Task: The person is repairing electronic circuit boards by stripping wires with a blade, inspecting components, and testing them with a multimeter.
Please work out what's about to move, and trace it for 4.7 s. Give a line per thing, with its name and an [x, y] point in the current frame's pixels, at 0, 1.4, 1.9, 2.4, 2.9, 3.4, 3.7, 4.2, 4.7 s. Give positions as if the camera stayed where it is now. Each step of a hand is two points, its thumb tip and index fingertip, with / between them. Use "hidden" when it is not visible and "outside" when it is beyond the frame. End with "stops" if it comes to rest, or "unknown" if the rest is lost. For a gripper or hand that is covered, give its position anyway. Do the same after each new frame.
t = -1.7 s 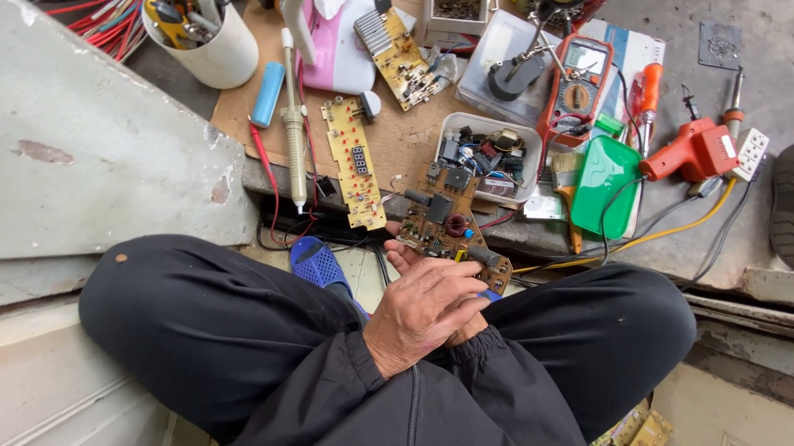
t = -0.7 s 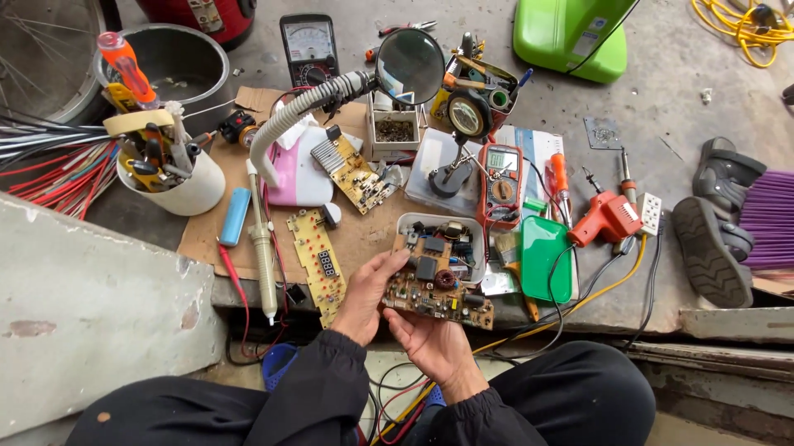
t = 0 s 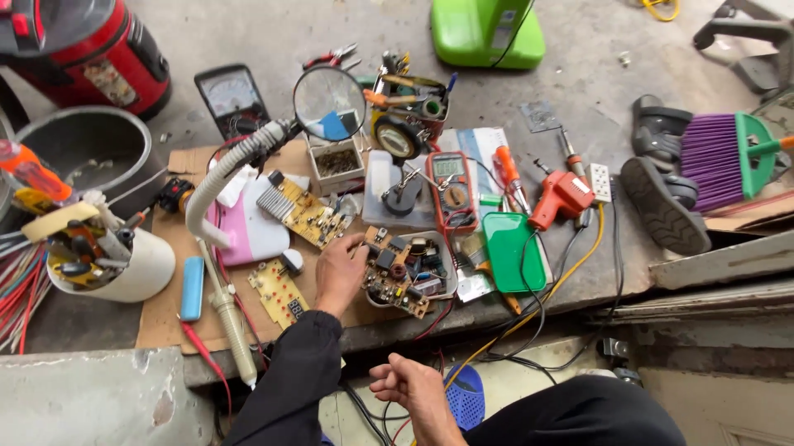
brown circuit board with copper coil: [390, 270] [380, 306] stops
long yellow display board with green back and white cable: [284, 301] [284, 301] [284, 301] [284, 301] [296, 320] [293, 359] [277, 371] [273, 413] [285, 410]
right hand: [395, 355]/[376, 369] [293, 398]/[294, 368] [301, 357]/[304, 340] [335, 356]/[332, 353] [341, 374]/[336, 372] [370, 418]/[358, 418] [377, 417]/[365, 413] [386, 407]/[371, 397] [385, 406]/[371, 386]

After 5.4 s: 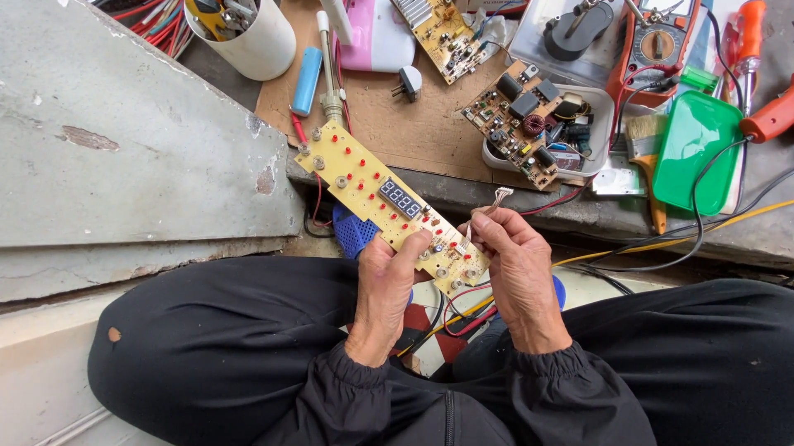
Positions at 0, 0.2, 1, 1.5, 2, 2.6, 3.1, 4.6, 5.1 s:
long yellow display board with green back and white cable: [392, 207] [391, 208] [387, 201] [386, 202] [381, 195] [398, 207] [409, 219] [356, 241] [371, 237]
left hand: [428, 240]/[421, 227] [428, 240]/[419, 226] [421, 241]/[415, 225] [423, 237]/[415, 225] [426, 233]/[417, 220] [433, 232]/[423, 222] [438, 232]/[426, 228] [431, 260]/[421, 237] [433, 254]/[413, 195]
right hand: [479, 218]/[478, 211] [472, 221]/[475, 206] [473, 223]/[478, 208] [480, 218]/[476, 210] [488, 218]/[483, 207] [482, 213]/[477, 214] [478, 215]/[476, 214] [496, 286]/[490, 263] [486, 281]/[500, 252]

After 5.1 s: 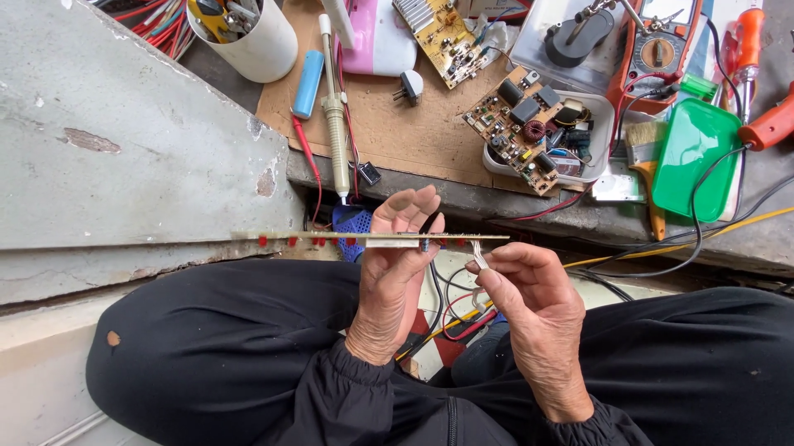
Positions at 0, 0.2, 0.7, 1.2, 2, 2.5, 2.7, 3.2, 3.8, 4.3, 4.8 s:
long yellow display board with green back and white cable: [370, 237] [385, 229] [385, 228] [390, 226] [423, 225] [445, 266] [454, 281] [475, 334] [475, 333] [470, 330] [472, 323]
left hand: [432, 255]/[413, 195] [428, 255]/[404, 186] [430, 253]/[406, 185] [427, 244]/[409, 193] [436, 243]/[432, 233] [434, 268]/[447, 270] [438, 275]/[453, 295] [456, 271]/[463, 245] [473, 273]/[483, 249] [462, 259]/[478, 241] [460, 263]/[469, 243]
right hand: [483, 283]/[498, 254] [482, 283]/[497, 254] [481, 283]/[497, 251] [484, 275]/[496, 248] [505, 246]/[506, 235] [523, 244]/[514, 238] [521, 249]/[508, 239] [503, 269]/[489, 265] [492, 268]/[478, 272] [484, 264]/[467, 263] [475, 264]/[460, 263]

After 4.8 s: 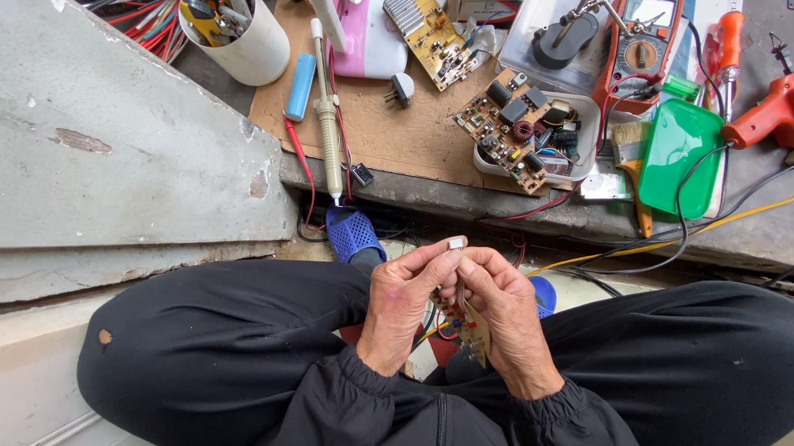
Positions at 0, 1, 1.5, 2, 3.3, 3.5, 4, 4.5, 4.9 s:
brown circuit board with copper coil: [507, 126] [507, 126] [507, 126] [507, 126] [499, 116] [506, 118] [518, 108] [528, 105] [528, 105]
long yellow display board with green back and white cable: [464, 322] [463, 313] [455, 256] [390, 162] [437, 114] [435, 109] [415, 133] [416, 127] [461, 153]
left hand: [451, 264]/[460, 244] [448, 259]/[462, 241] [427, 210]/[432, 216] [354, 80]/[368, 80] [399, 65]/[409, 70] [378, 53]/[390, 62] [369, 72]/[375, 72] [371, 74]/[370, 72] [435, 128]/[437, 110]
right hand: [466, 265]/[451, 264] [463, 267]/[452, 262] [529, 245]/[515, 210] outside [502, 170]/[531, 121] [506, 172]/[538, 122] [525, 157]/[552, 121] [510, 181]/[535, 149] [496, 185]/[500, 165]

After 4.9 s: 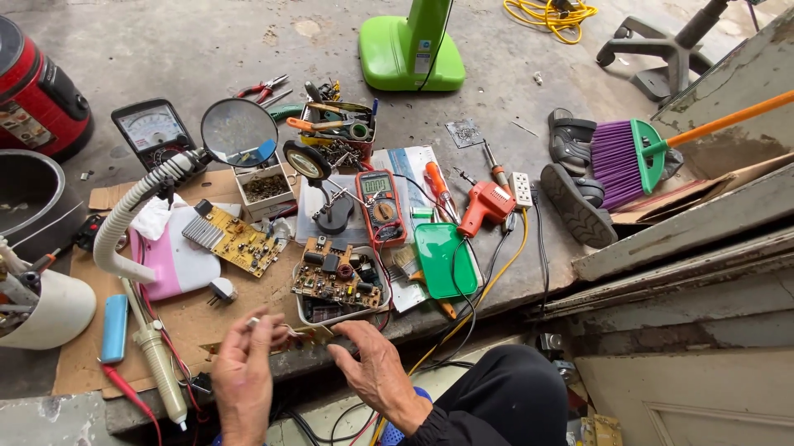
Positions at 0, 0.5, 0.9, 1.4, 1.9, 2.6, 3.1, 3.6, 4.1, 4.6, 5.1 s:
long yellow display board with green back and white cable: [295, 337] [271, 327] [245, 341] [240, 325] [258, 325] [259, 323] [263, 324] stops
left hand: [264, 328]/[262, 309] [310, 346]/[307, 320] [252, 386]/[253, 360] [281, 382]/[274, 368] [286, 384]/[281, 378] [298, 386]/[289, 377] [300, 397]/[287, 382] stops
right hand: [334, 350]/[332, 330] [323, 361]/[323, 318] [306, 369]/[291, 350] [311, 353]/[291, 331] [328, 373]/[329, 345] [320, 378]/[319, 374] [308, 376]/[303, 380] [304, 378]/[299, 379] [308, 378]/[306, 376] stops

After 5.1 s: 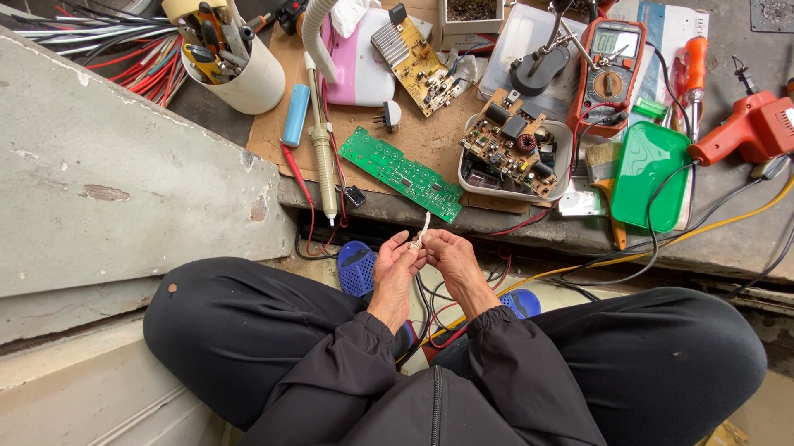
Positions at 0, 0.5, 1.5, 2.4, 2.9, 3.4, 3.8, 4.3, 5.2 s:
long yellow display board with green back and white cable: [401, 175] [402, 172] [400, 172] [396, 174] [405, 169] [391, 161] [391, 173] [393, 177] [399, 178]
left hand: [416, 249]/[404, 233] [417, 248]/[405, 237] [418, 249]/[408, 235] [415, 247]/[406, 234] [410, 237]/[418, 225] [424, 219]/[434, 193] [436, 203]/[435, 201] [437, 199]/[437, 200] [443, 208]/[446, 203]
right hand: [421, 237]/[420, 236] [420, 235]/[421, 238] [419, 234]/[420, 237] [424, 236]/[426, 228] [422, 241]/[422, 225] [426, 206]/[424, 201] [446, 194]/[444, 195] [451, 189]/[446, 191] [465, 187]/[457, 193]

